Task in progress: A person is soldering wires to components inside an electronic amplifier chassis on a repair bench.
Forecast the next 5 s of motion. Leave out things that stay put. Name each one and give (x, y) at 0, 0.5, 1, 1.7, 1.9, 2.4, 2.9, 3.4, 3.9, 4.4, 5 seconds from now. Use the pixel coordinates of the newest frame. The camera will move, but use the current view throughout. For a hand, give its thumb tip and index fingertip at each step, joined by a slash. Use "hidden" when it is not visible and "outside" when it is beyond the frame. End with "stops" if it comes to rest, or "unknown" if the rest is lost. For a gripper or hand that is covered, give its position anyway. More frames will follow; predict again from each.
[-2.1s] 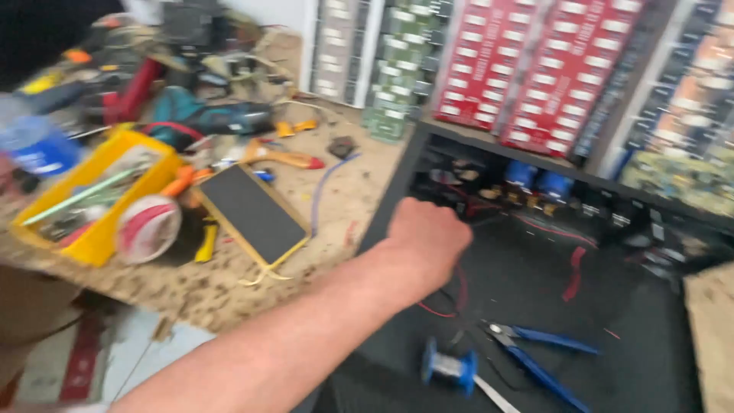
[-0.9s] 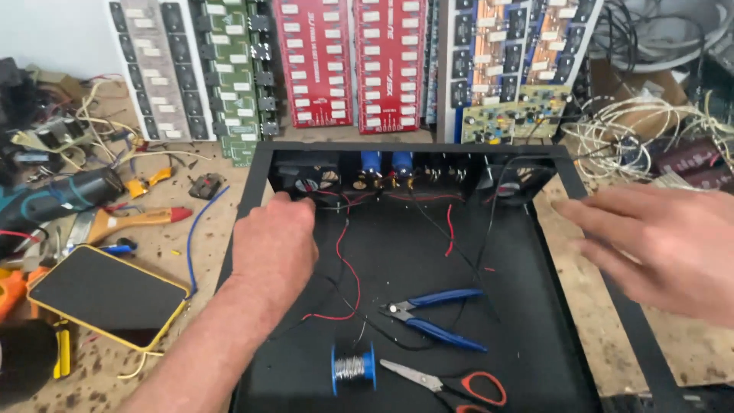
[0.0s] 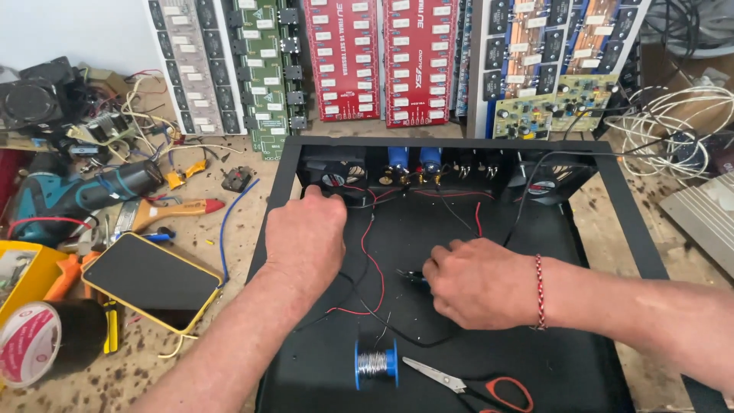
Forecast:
blue-handled wire cutters: (419, 276) (416, 276) (478, 336) (502, 358) stops
long black wire: (358, 295) (375, 302) (378, 298) (379, 305) (372, 300) (355, 326) (312, 276) (284, 275) (294, 241) (294, 237) (305, 246)
left hand: (319, 238)/(325, 226) (327, 249)/(335, 228) (312, 225)/(323, 197) (307, 196)/(306, 192) (307, 201)/(309, 195) (303, 268)/(314, 226) (284, 342)/(313, 277) (287, 309)/(288, 302) (286, 298)/(293, 245) (291, 319)/(304, 275) (290, 333)/(310, 299)
right hand: (433, 296)/(445, 280) (429, 299)/(429, 276) (486, 349)/(495, 319) (347, 196)/(336, 138) (343, 189)/(348, 147) (340, 189)/(345, 145) (342, 198)/(341, 141) (367, 193)/(335, 143) (345, 178)/(321, 127) (344, 181)/(323, 128) (381, 176)/(356, 138)

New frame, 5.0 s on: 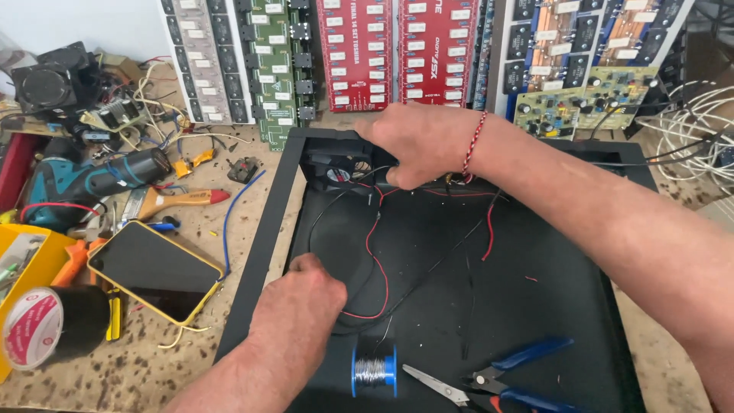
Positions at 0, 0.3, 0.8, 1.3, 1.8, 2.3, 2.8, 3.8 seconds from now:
long black wire: (310, 248) (315, 243) (316, 240) (310, 236) (308, 219) stops
left hand: (292, 337)/(314, 303) (289, 335)/(307, 288) (288, 329)/(310, 278) (286, 323)/(314, 281) (289, 321)/(315, 237) (292, 315)/(319, 227) (293, 317)/(317, 230) (299, 310)/(316, 235)
right hand: (393, 177)/(368, 135) (395, 173)/(366, 131) (396, 170)/(359, 128) (355, 177)/(348, 162) (363, 163)/(367, 158) (361, 159)/(349, 155) (360, 162)/(348, 159) (363, 166)/(350, 155)

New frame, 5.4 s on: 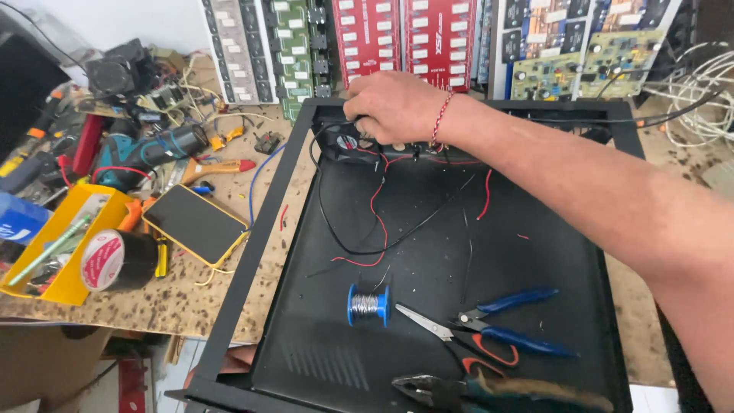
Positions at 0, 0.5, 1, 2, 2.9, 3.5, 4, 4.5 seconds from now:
blue-handled wire cutters: (505, 319) (505, 319) (505, 319) (505, 319) (505, 319) (505, 319) (490, 324) (422, 228)
long black wire: (326, 218) (328, 220) (323, 222) (306, 218) (292, 212) (302, 200) (310, 207) (301, 208)
right hand: (361, 125)/(352, 124) (358, 124)/(353, 124) (353, 118)/(354, 127) (341, 122)/(358, 127) (321, 142)/(313, 130) (311, 160)/(310, 166) (538, 336)/(521, 313) (426, 246)/(458, 256)

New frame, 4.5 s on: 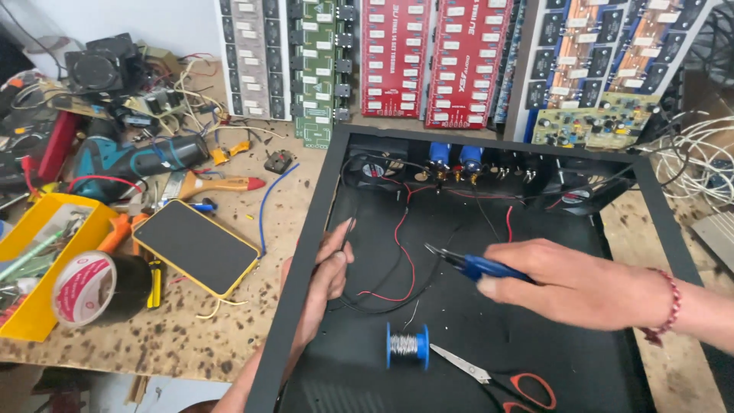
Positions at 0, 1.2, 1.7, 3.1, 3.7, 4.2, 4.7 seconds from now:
blue-handled wire cutters: (476, 266) (394, 229) (389, 226) hidden (530, 336) stops
long black wire: (346, 237) (349, 239) (343, 234) (411, 295) (559, 212) hidden hidden
left hand: (340, 253)/(349, 218) (340, 256)/(351, 227) (339, 250)/(346, 223) (407, 322)/(427, 299) (323, 319)/(344, 290) (238, 331)/(241, 252) unknown
right hand: (484, 286)/(516, 297) (397, 247)/(417, 248) (383, 242)/(408, 246) (489, 332)/(481, 323) (637, 173)/(622, 169) (614, 282)/(588, 283) unknown

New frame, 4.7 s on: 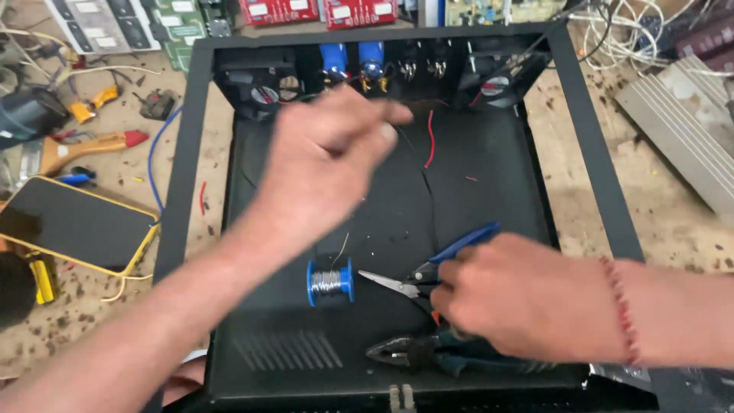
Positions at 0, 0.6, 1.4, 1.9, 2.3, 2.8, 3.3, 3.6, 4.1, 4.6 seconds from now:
orange and black scissors: (419, 293) (405, 292) (416, 274) (404, 263) (402, 263) (412, 232) (397, 93) (395, 113) stops
long black wire: hidden (243, 152) (338, 116) (337, 115) (338, 108) (340, 114) (336, 79) (336, 86) (345, 95) (342, 96)

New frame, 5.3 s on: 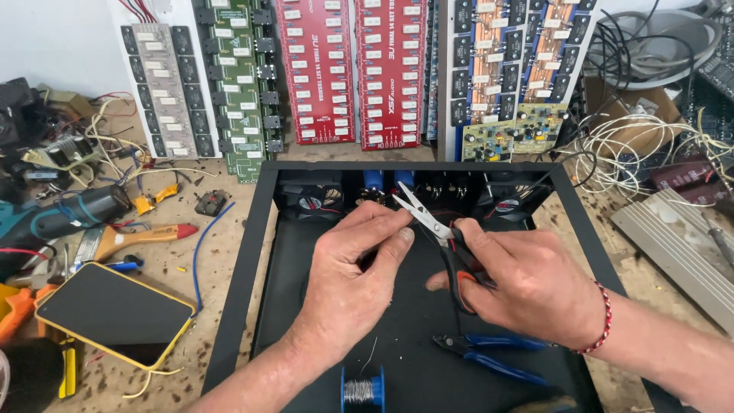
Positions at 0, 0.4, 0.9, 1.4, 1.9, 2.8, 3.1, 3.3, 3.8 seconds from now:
orange and black scissors: (451, 244) (447, 232) (440, 239) (454, 242) (486, 294) (462, 266) (462, 265) (465, 263) (549, 185)
long black wire: (407, 223) (402, 214) (391, 340) (397, 338) (375, 305) (421, 233) (424, 240) (421, 238) (393, 292)
left hand: (407, 232)/(420, 221) (405, 225)/(414, 206) (397, 221)/(418, 238) (404, 228)/(420, 247) (395, 230)/(410, 221) (422, 246)/(433, 244) (425, 250)/(435, 257) (421, 248)/(432, 263) (410, 253)/(421, 248)
right hand: (438, 278)/(460, 221) (432, 263)/(449, 212) (443, 262)/(448, 195) (465, 254)/(460, 210) (481, 333)/(500, 283) (440, 326)/(467, 231) (438, 314)/(469, 230) (455, 300)/(476, 234) (489, 236)/(518, 223)

